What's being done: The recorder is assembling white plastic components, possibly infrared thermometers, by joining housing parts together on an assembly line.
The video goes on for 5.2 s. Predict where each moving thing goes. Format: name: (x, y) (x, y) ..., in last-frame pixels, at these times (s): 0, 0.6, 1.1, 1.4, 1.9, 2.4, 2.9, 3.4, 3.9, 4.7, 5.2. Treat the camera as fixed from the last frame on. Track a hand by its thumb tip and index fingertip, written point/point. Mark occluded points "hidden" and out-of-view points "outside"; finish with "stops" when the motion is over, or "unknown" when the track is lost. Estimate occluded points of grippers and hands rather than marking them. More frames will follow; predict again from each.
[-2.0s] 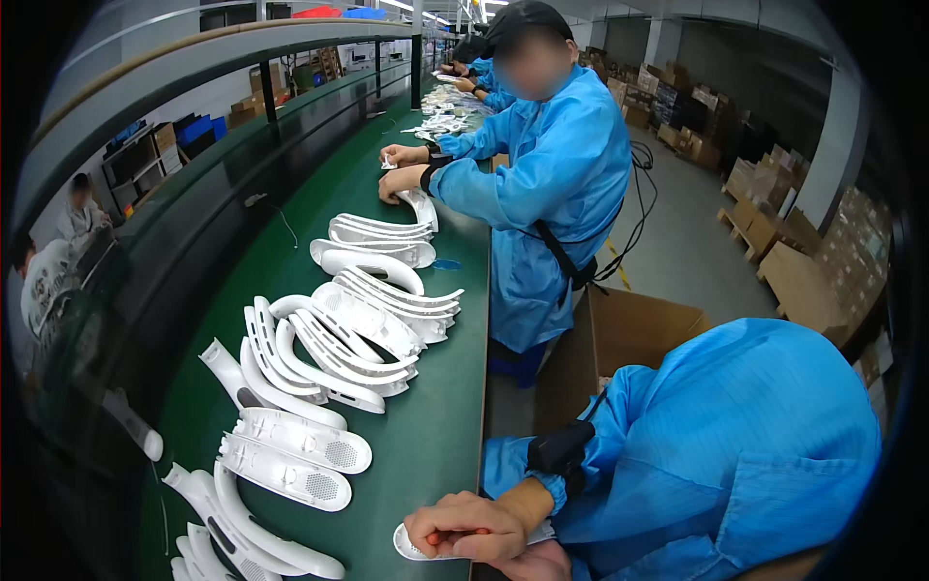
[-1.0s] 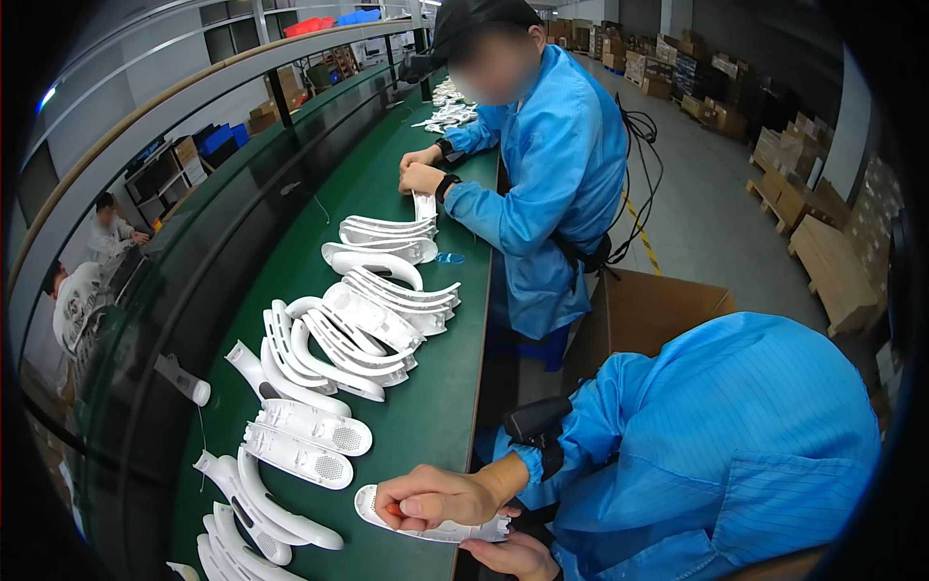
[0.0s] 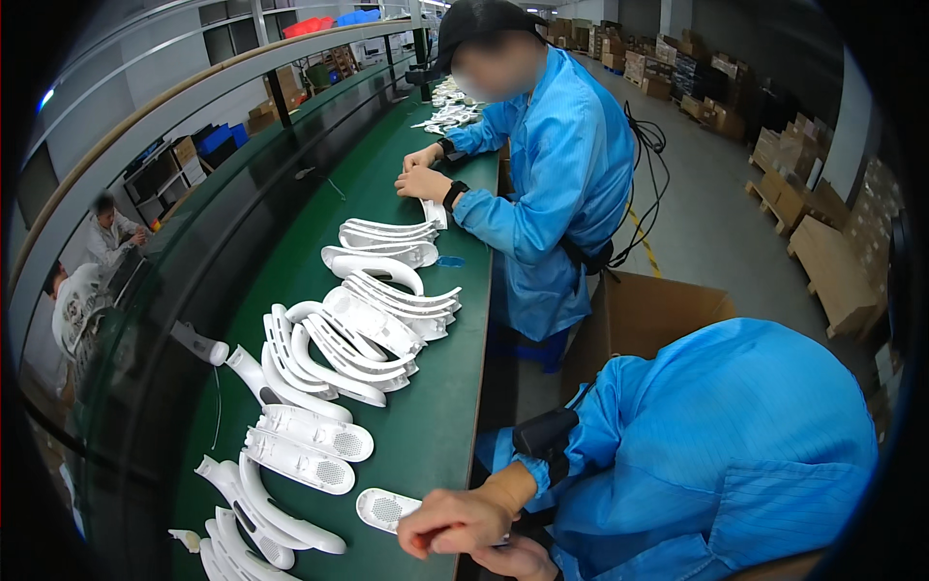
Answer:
red-handled cutting pliers: (425, 542) (398, 498) (403, 500) (417, 502) (422, 499) (420, 503) (452, 579) (443, 460) (434, 467) (425, 445) (437, 414)
curved white plastic housing shell: (411, 516) (426, 528) (428, 526) (427, 525) (427, 524) (423, 525) (422, 520) (464, 530) (466, 511) (217, 395) (270, 292)
left hand: (459, 547)/(452, 515) (458, 546)/(447, 517) (459, 545)/(450, 515) (458, 547)/(451, 517) (461, 547)/(454, 519) (459, 551)/(453, 520) (467, 544)/(451, 522) (503, 539)/(453, 541) (502, 543)/(433, 535) (229, 533)/(188, 498) (156, 519)/(146, 517)
right hand: (433, 548)/(428, 551) (394, 496)/(392, 515) (404, 494)/(402, 513) (405, 484)/(402, 505) (412, 476)/(404, 499) (411, 483)/(404, 506) outside (438, 503)/(399, 475) (436, 504)/(400, 491) (398, 454)/(391, 471) (410, 434)/(405, 459)

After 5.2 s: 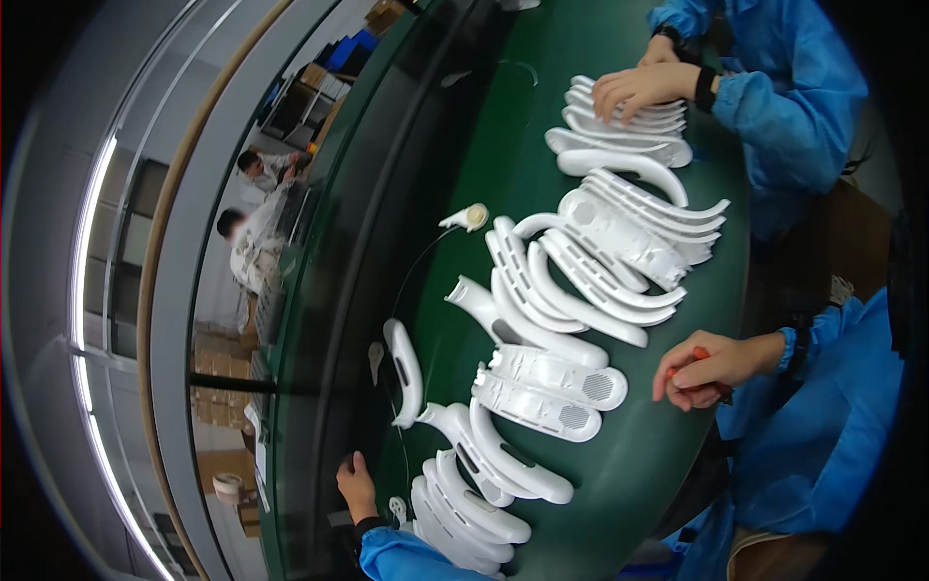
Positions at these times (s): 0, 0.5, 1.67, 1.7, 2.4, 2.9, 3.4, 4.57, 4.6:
red-handled cutting pliers: (700, 369) (671, 378) (683, 349) (681, 353) (683, 387) (684, 405) (728, 463) (657, 467) (658, 467)
curved white plastic housing shell: hidden (349, 503) (654, 432) (652, 433) (641, 462) (636, 477) (609, 536) (678, 487) (678, 487)
left hand: (362, 455)/(349, 453) (381, 495)/(370, 493) (619, 499)/(595, 480) (620, 502)/(596, 483) (603, 548)/(573, 536) (610, 531)/(592, 520) (598, 562)/(596, 514) (655, 512)/(690, 458) (653, 512)/(691, 459)
right hand: (671, 393)/(657, 415) (674, 405)/(668, 442) (659, 315)/(632, 344) (660, 317)/(633, 345) (675, 419)/(654, 388) (689, 424)/(661, 417) (700, 488)/(688, 490) (655, 454)/(638, 475) (653, 456)/(638, 476)

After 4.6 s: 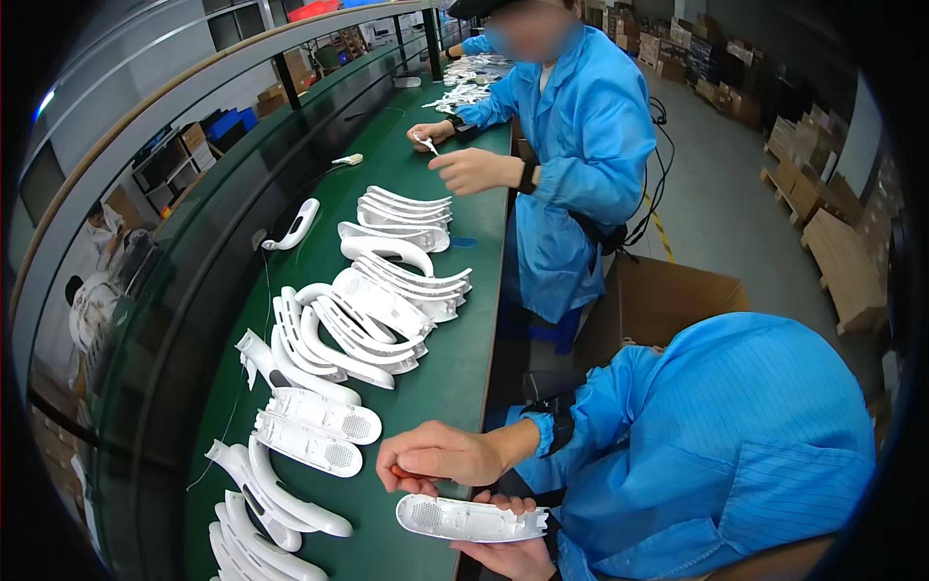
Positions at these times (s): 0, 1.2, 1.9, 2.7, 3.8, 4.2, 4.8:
red-handled cutting pliers: (411, 472) (404, 528) (395, 497) (410, 495) (412, 491) (419, 498) (416, 526)
curved white plastic housing shell: (472, 520) (498, 524) (473, 519) stops
left hand: (452, 546)/(478, 494) (452, 542)/(474, 500) (456, 543)/(454, 498) stops
right hand: (397, 455)/(398, 486) (405, 528)/(410, 539) (401, 502)/(396, 512) (416, 497)/(406, 505) (420, 495)/(408, 502) (422, 507)/(413, 507) (421, 545)/(417, 541)

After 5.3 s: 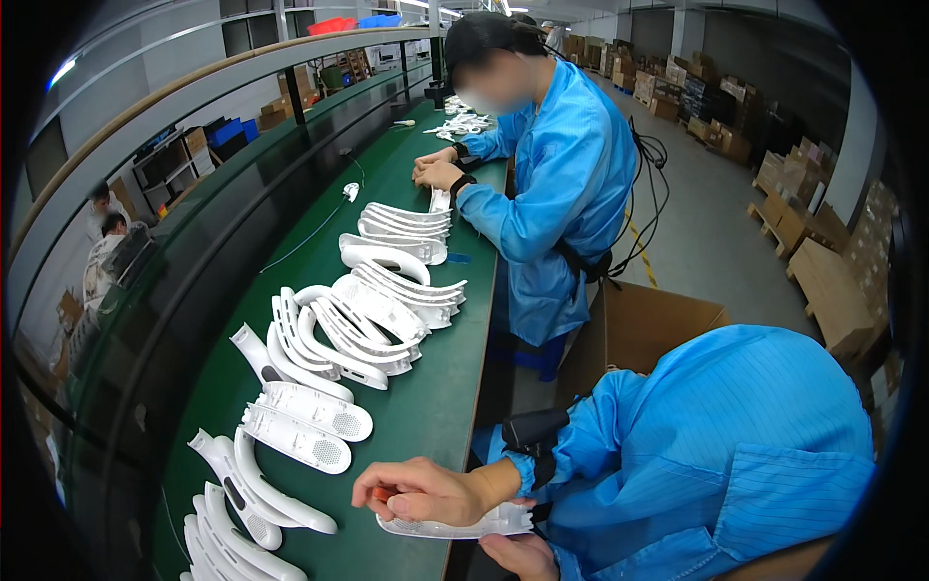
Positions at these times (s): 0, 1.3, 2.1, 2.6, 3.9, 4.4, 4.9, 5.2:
red-handled cutting pliers: (383, 495) (412, 521) (399, 493) (392, 485) (431, 503) (408, 500) (424, 502) (404, 510)
curved white plastic housing shell: (456, 524) (425, 513) (424, 516) (424, 517) hidden (403, 513) (407, 509) (386, 508)
left hand: (478, 537)/(486, 507) (451, 542)/(441, 514) stops
right hand: (390, 499)/(374, 502) (409, 506)/(420, 533) (391, 479)/(400, 509) (393, 475)/(394, 502) (438, 510)/(429, 514) (414, 506)/(408, 513) (432, 512)/(423, 516) (409, 527)/(402, 522)

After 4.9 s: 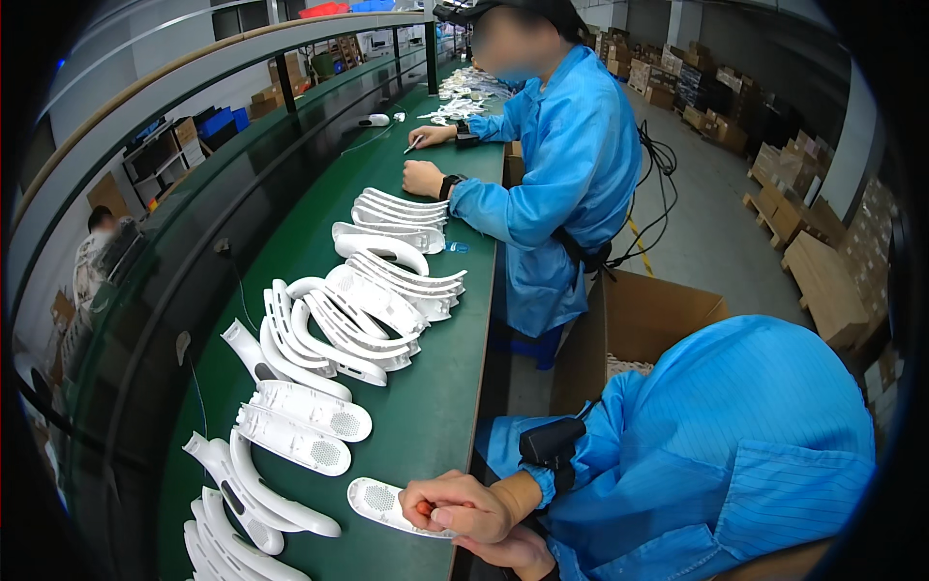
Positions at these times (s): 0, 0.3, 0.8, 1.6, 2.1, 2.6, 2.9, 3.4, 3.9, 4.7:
red-handled cutting pliers: (425, 510) (405, 518) (416, 431) (450, 435) (444, 438) (442, 428) (421, 428) (447, 446) (422, 464) (385, 490)
curved white plastic housing shell: (406, 511) (388, 513) (466, 500) (475, 454) (260, 439) (174, 413) (209, 319) stops
curved white plastic housing shell: (293, 440) (293, 440) (293, 440) (293, 440) (293, 440) (293, 440) (293, 440) hidden hidden (443, 549)
left hand: (441, 541)/(442, 509) (432, 544)/(431, 512) (494, 532)/(434, 526) (494, 527)/(451, 520) (325, 578)/(285, 559) (160, 461)/(141, 454) (275, 502)/(256, 479) (252, 475)/(239, 426) (267, 452)/(251, 395) (502, 552)/(439, 546)
right hand: (434, 520)/(425, 523) (412, 536)/(404, 530) (408, 473)/(366, 418) (421, 448)/(374, 445) (401, 436)/(391, 455) (413, 438)/(401, 456) (406, 437)/(393, 454) (418, 467)/(391, 466) (410, 445)/(397, 448) (392, 511)/(373, 502)

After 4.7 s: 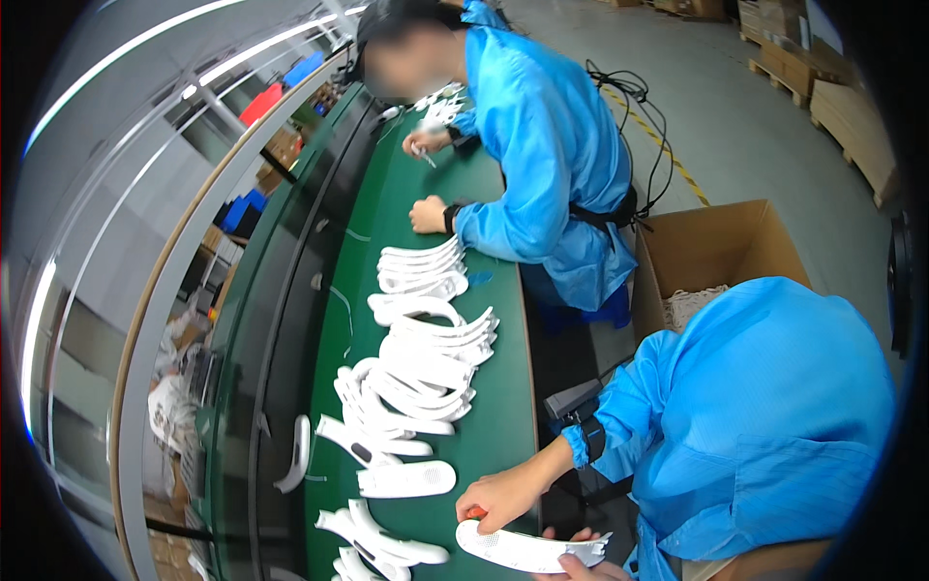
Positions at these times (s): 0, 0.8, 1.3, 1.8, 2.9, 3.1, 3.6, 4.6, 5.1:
red-handled cutting pliers: (476, 513) (471, 523) (475, 553) (483, 553) (472, 531) (472, 531) (495, 543) (478, 554) (502, 552)
curved white plastic housing shell: (530, 550) (547, 533) (564, 533) (573, 529) (553, 522) (552, 523) (555, 525) (523, 532) (514, 528)
left hand: (570, 552)/(527, 548) (531, 559)/(553, 513) (529, 556)/(544, 513) (532, 552)/(547, 512) (537, 547)/(535, 508) (537, 547)/(536, 507) (541, 544)/(541, 505) (538, 555)/(538, 516) (539, 552)/(534, 518)
right hand: (482, 529)/(470, 523) (452, 519)/(467, 537) (462, 549)/(479, 562) (471, 567)/(478, 570) (475, 538)/(471, 538) (475, 537)/(472, 538) (491, 553)/(483, 550) (475, 555)/(490, 563) (503, 557)/(504, 562)

